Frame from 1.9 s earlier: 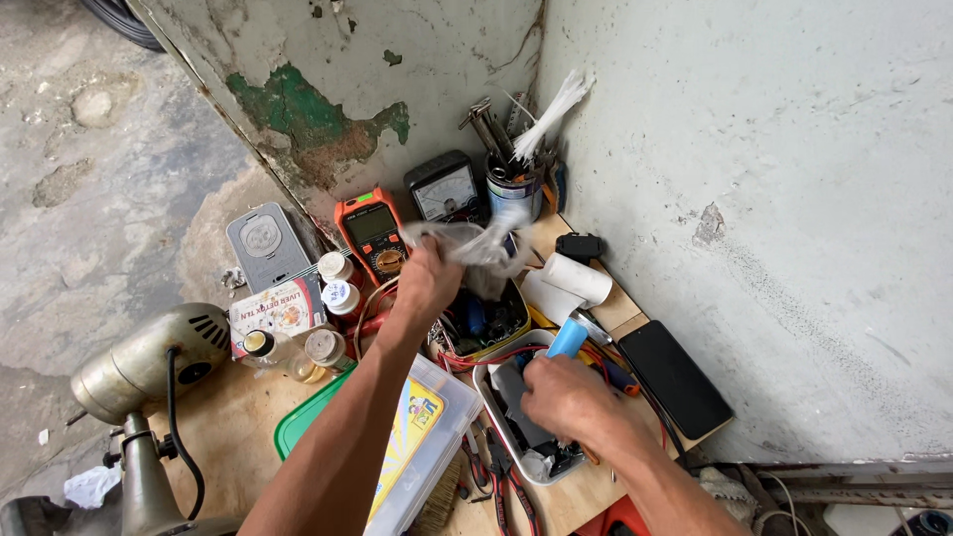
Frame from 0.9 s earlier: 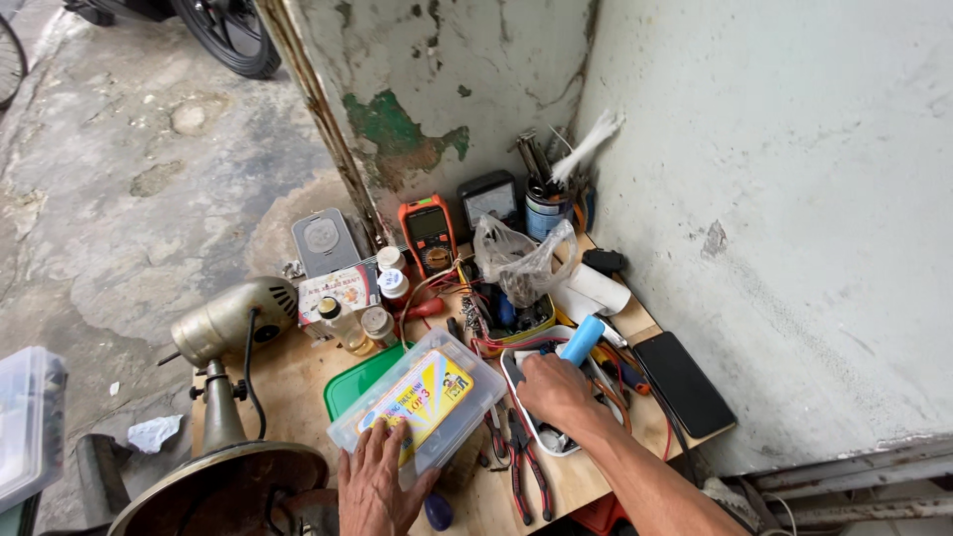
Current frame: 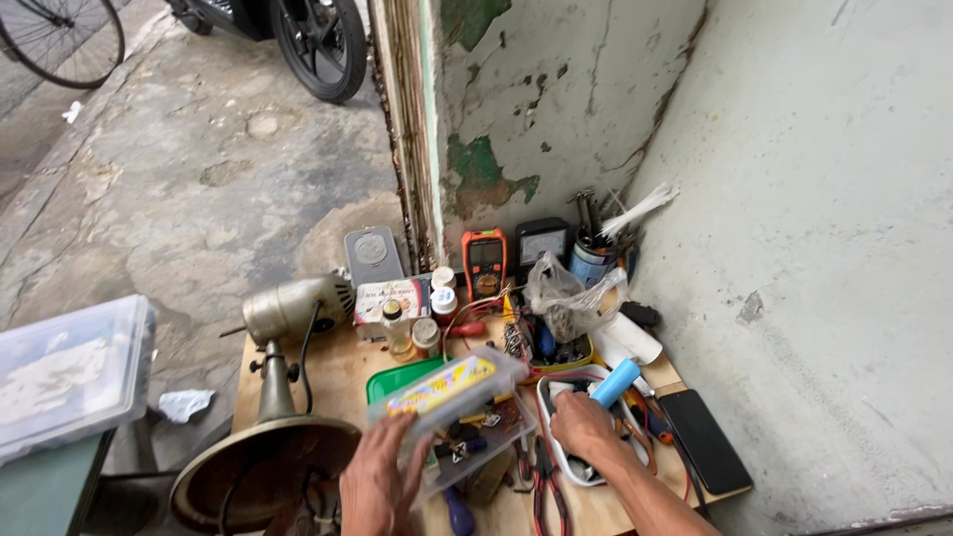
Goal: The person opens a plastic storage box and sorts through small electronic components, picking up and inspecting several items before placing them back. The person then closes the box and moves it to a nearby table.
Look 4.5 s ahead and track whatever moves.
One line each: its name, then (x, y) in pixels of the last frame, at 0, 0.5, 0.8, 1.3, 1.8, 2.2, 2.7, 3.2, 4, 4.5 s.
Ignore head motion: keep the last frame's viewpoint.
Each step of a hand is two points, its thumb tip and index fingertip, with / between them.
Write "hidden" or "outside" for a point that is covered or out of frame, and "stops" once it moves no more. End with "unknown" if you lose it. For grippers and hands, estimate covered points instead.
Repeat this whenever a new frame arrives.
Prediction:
clear plastic component box with yellow label: (454, 417) (437, 404) (434, 388) (427, 377) stops
small clear bag of glass fuses: hidden hidden hidden hidden hidden hidden (409, 428) (427, 414) (418, 388) (407, 405)
left hand: (431, 440)/(414, 412) (384, 351)/(379, 341) (382, 325)/(384, 317) (388, 327)/(390, 312) (412, 446)/(436, 423) (413, 440)/(404, 419) (418, 435)/(409, 427) (408, 423)/(408, 426) (386, 399)/(395, 379) (372, 418)/(382, 392)
right hand: (564, 419)/(567, 426) (526, 419)/(511, 411) (501, 418)/(486, 412) (467, 419)/(445, 403) (483, 418)/(454, 395) (487, 401)/(464, 385) (483, 409)/(466, 403) (458, 391)/(451, 393) (433, 372)/(424, 373) (409, 389)/(406, 393)

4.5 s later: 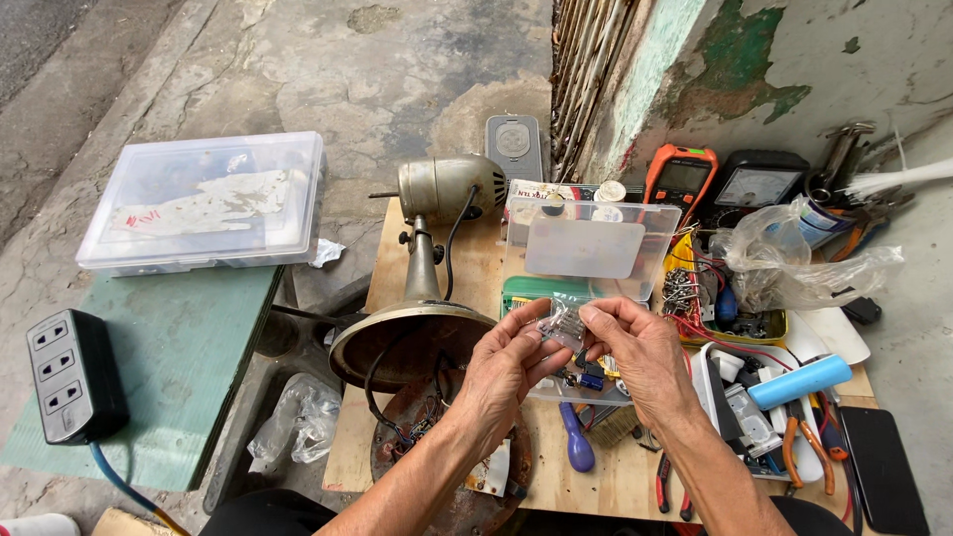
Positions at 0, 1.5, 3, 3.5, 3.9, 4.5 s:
small clear bag of glass fuses: (561, 323) (523, 309) stops
left hand: (537, 330)/(548, 304) (573, 356)/(564, 333) (584, 356)/(570, 337) (575, 344)/(573, 342) (582, 347)/(570, 346) (575, 342)/(566, 338)
right hand: (586, 313)/(577, 315) (719, 290)/(704, 289) (689, 296)/(676, 300) (684, 301)/(672, 303) (678, 302)/(666, 305) (676, 303)/(664, 307)

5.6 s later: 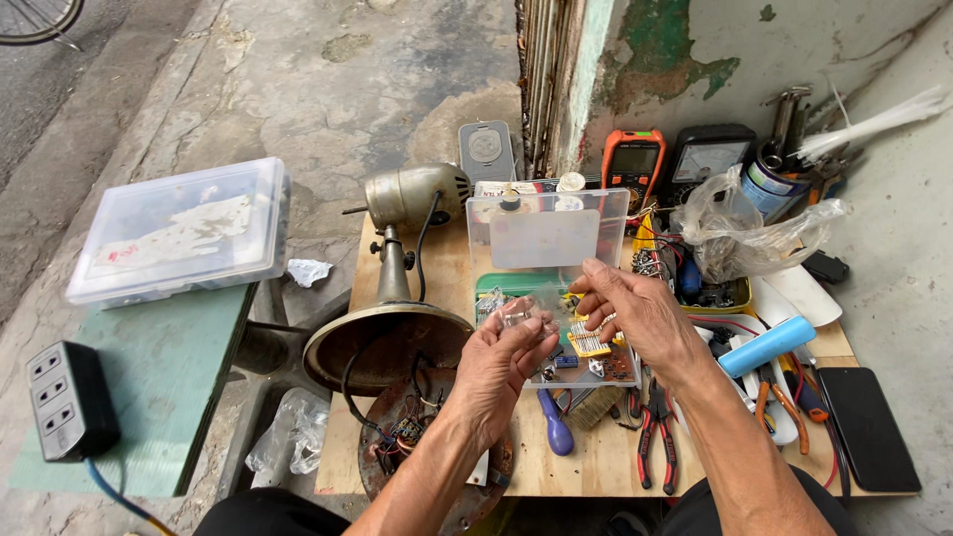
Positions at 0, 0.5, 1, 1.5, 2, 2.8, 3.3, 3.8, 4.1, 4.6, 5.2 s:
small clear bag of metal components: (533, 305) (499, 322) (528, 324) (536, 323) (544, 315) (520, 302) (521, 294) (520, 298) (521, 301) (526, 306) (524, 313)
left hand: (538, 320)/(531, 304) (512, 329)/(507, 309) (534, 337)/(531, 313) (533, 341)/(534, 336) (525, 347)/(522, 321) (517, 306)/(520, 297) (491, 306)/(494, 291) (492, 301)/(496, 289) (491, 299)/(496, 294) (507, 308)/(512, 296) (516, 313)/(523, 305)
right hand: (589, 264)/(575, 286) (532, 319)/(529, 323) (568, 298)/(564, 302) (566, 298)/(565, 308) (576, 301)/(570, 310) (537, 283)/(535, 285) (597, 269)/(589, 269) (601, 282)/(589, 275) (601, 276)/(592, 274) (558, 291)/(549, 303) (532, 314)/(526, 303)

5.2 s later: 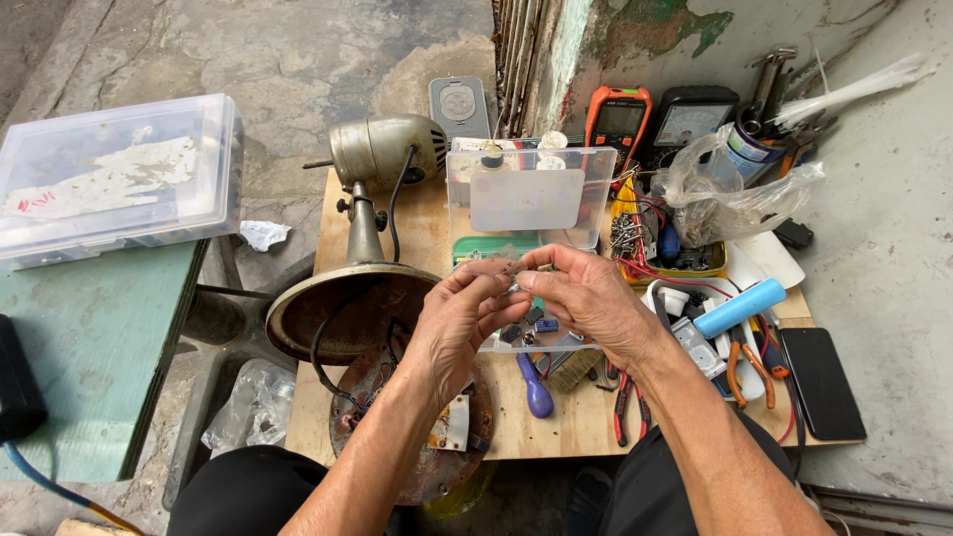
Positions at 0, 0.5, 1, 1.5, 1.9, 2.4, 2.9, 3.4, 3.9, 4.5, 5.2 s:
small clear bag of metal components: (515, 278) (523, 275) (520, 273) (527, 273) (519, 272) (628, 188) (607, 193) (559, 260) (524, 280) (525, 288) hidden
strip of resistors on yellow tape: (513, 289) (513, 289) (513, 289) (513, 289) (513, 289) (513, 289) (523, 287) (530, 333) (508, 342) (498, 335) (535, 359)
left hand: (508, 278)/(514, 270) (538, 285)/(530, 262) (502, 269)/(502, 263) (526, 266)/(526, 257) (517, 254)/(511, 248) (512, 306)/(503, 291) (519, 305)/(514, 300) (533, 343)/(529, 347) (512, 351)/(508, 358) (497, 350)/(491, 351) (528, 369)/(537, 370)
right hand: (525, 279)/(518, 268) (538, 265)/(531, 266) (519, 287)/(515, 260) (534, 258)/(533, 263) (524, 265)/(520, 263) (632, 196)/(632, 205) (608, 205)/(610, 209) (566, 258)/(568, 265) (531, 291)/(535, 297) (527, 266)/(526, 266) (501, 286)/(482, 271)

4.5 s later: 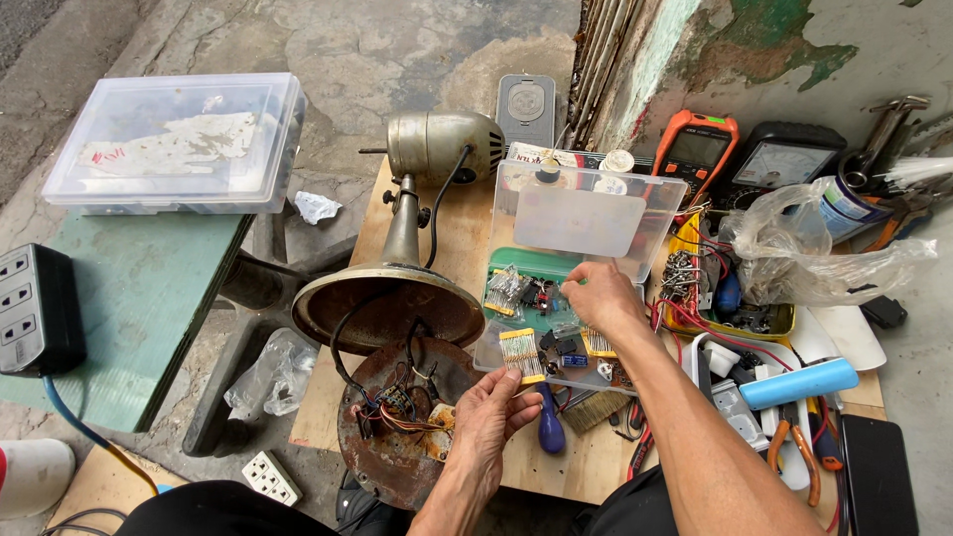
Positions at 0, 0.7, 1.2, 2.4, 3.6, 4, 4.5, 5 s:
small clear bag of glass fuses: (506, 284) (506, 284) (520, 302) (553, 314) (559, 329) (569, 320) (533, 301) (513, 296)
strip of resistors on yellow tape: (521, 354) (555, 388) (544, 378) hidden hidden hidden (538, 339) (538, 339)
left hand: (517, 369)/(512, 368) (546, 397)/(555, 399) (535, 389)/(540, 386) (534, 324)/(529, 314) (561, 339)/(551, 305) (560, 323)/(552, 306) (519, 301)/(521, 292) (502, 283)/(506, 283)
right hand: (565, 287)/(565, 287) (535, 303)/(519, 283) (519, 317)/(517, 290) (585, 311)/(580, 303) (607, 300)/(602, 278) (634, 299)/(628, 274) (599, 302)/(598, 283) (584, 357)/(577, 355)

